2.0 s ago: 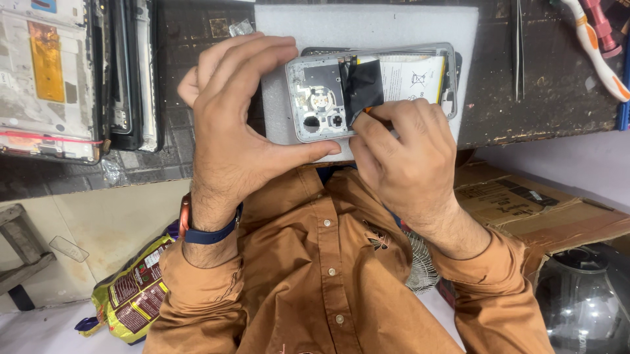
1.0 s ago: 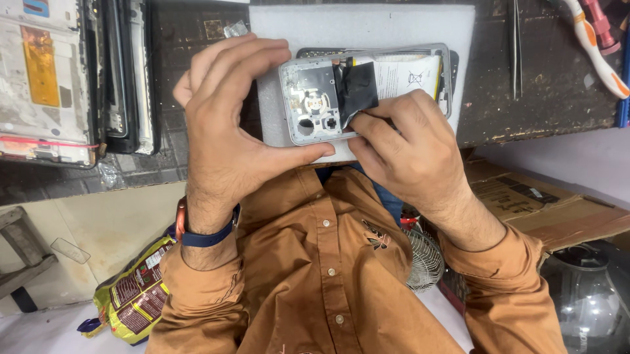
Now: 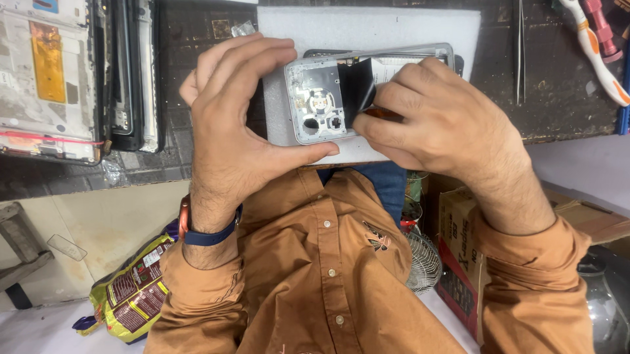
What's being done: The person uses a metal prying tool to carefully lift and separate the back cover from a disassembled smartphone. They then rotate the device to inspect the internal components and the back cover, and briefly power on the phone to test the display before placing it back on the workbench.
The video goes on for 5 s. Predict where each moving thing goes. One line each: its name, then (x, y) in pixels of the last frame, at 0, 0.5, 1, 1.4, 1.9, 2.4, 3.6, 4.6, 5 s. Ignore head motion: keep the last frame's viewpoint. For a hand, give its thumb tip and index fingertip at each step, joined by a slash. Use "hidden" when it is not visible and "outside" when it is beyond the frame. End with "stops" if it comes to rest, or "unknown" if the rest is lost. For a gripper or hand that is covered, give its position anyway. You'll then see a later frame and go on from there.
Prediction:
opened smartphone body with battery: (385, 74) (385, 74) (385, 74) (385, 74) (385, 74) (385, 74) (385, 74) (385, 74) (384, 92)
left hand: (334, 152)/(288, 61) (335, 151)/(289, 63) (335, 152)/(289, 61) (335, 153)/(290, 57) (336, 149)/(290, 58) (331, 151)/(292, 55) (327, 150)/(293, 51) (331, 150)/(297, 47) (333, 141)/(300, 54)
right hand: (371, 131)/(367, 124) (371, 137)/(367, 121) (370, 132)/(366, 126) (372, 134)/(360, 128) (384, 144)/(372, 114) (446, 122)/(463, 92) (374, 140)/(362, 123) (386, 138)/(404, 58) (384, 140)/(400, 56)

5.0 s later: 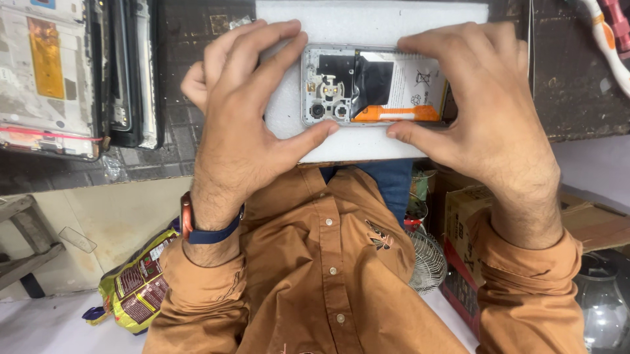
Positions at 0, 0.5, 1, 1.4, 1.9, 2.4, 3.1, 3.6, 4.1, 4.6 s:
silver phone back housing frame: (377, 85) (381, 84) (388, 95) (380, 92) (378, 83) (403, 98) (421, 68) (377, 67) (357, 92) (355, 85)
opened smartphone body with battery: (390, 85) (393, 85) (397, 98) (393, 94) (387, 75) (405, 101) (395, 112) (392, 92) (369, 102) (367, 100)
white foam sheet: (369, 80) (369, 80) (369, 80) (369, 80) (369, 80) (369, 80) (369, 80) (423, 39) (406, 48) (406, 48)
left hand: (336, 135)/(302, 44) (341, 125)/(307, 40) (325, 80)/(307, 64) (316, 63)/(303, 48) (306, 56)/(302, 29) (300, 48)/(314, 63) (257, 117)/(236, 51) (225, 106)/outside (228, 67)/outside (229, 47)/outside
right hand: (389, 135)/(407, 46) (396, 131)/(407, 36) (416, 83)/(412, 48) (402, 83)/(410, 37) (399, 105)/(393, 83) (431, 93)/(424, 88) (442, 95)/(425, 80) (397, 120)/(396, 85) (361, 173)/(397, 107) (359, 159)/(428, 55)

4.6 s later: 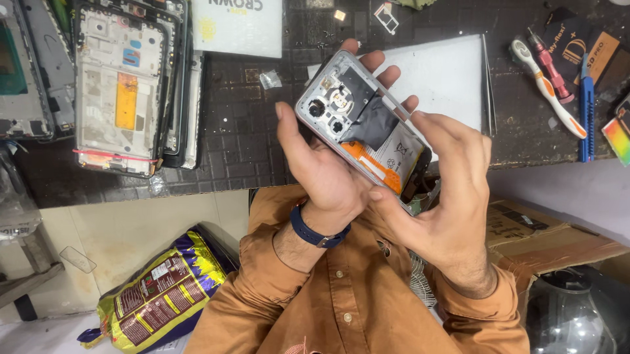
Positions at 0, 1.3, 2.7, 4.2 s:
opened smartphone body with battery: (375, 143) (370, 140) (375, 141) (364, 136)
left hand: (276, 104)/(354, 59) (299, 110)/(352, 56) (294, 106)/(364, 70) (283, 100)/(320, 57)
right hand: (369, 187)/(419, 115) (417, 154)/(424, 131) (358, 170)/(407, 109) (372, 180)/(389, 145)

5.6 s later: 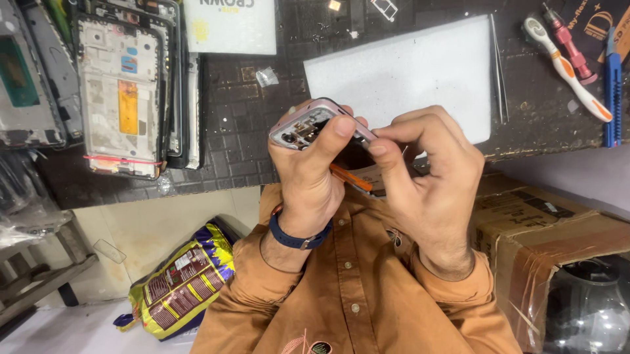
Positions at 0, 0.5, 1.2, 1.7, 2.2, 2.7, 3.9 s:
silver phone back housing frame: (348, 149) (365, 141) (390, 106) (395, 91) (366, 83) (393, 87) (387, 107)
opened smartphone body with battery: (353, 159) (367, 152) (387, 113) (395, 94) (366, 86) (393, 91) (386, 112)
left hand: (342, 125)/(340, 121) (365, 69)/(369, 70) (369, 136)/(361, 90) (339, 97)/(334, 80) (335, 89)/(331, 77) (342, 99)/(326, 72) (376, 125)/(381, 94)
right hand: (368, 139)/(384, 138) (394, 187)/(384, 183) (407, 117)/(391, 92) (359, 104)/(358, 77) (376, 99)/(382, 68) (396, 99)/(409, 83) (397, 126)/(405, 99)

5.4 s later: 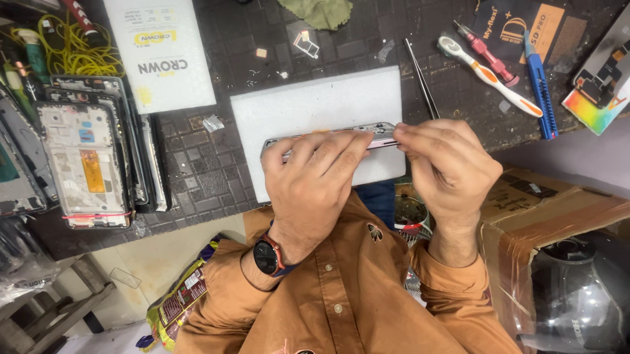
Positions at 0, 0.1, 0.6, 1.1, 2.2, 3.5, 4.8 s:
silver phone back housing frame: (340, 137) (339, 137) (370, 179) (373, 203) (324, 145) (379, 146) (366, 188)
opened smartphone body with battery: (340, 139) (339, 139) (364, 175) (369, 191) (324, 147) (379, 149) (374, 189)
left hand: (364, 148)/(366, 130) (366, 149)/(367, 132) (360, 193)/(355, 177) (336, 217)/(337, 200) (314, 151)/(309, 139) (371, 153)/(373, 140) (350, 201)/(340, 184)
right hand: (406, 139)/(403, 130) (404, 139)/(404, 130) (421, 177)/(435, 174) (396, 230)/(440, 194) (337, 150)/(339, 144) (413, 150)/(413, 142) (412, 196)/(433, 197)

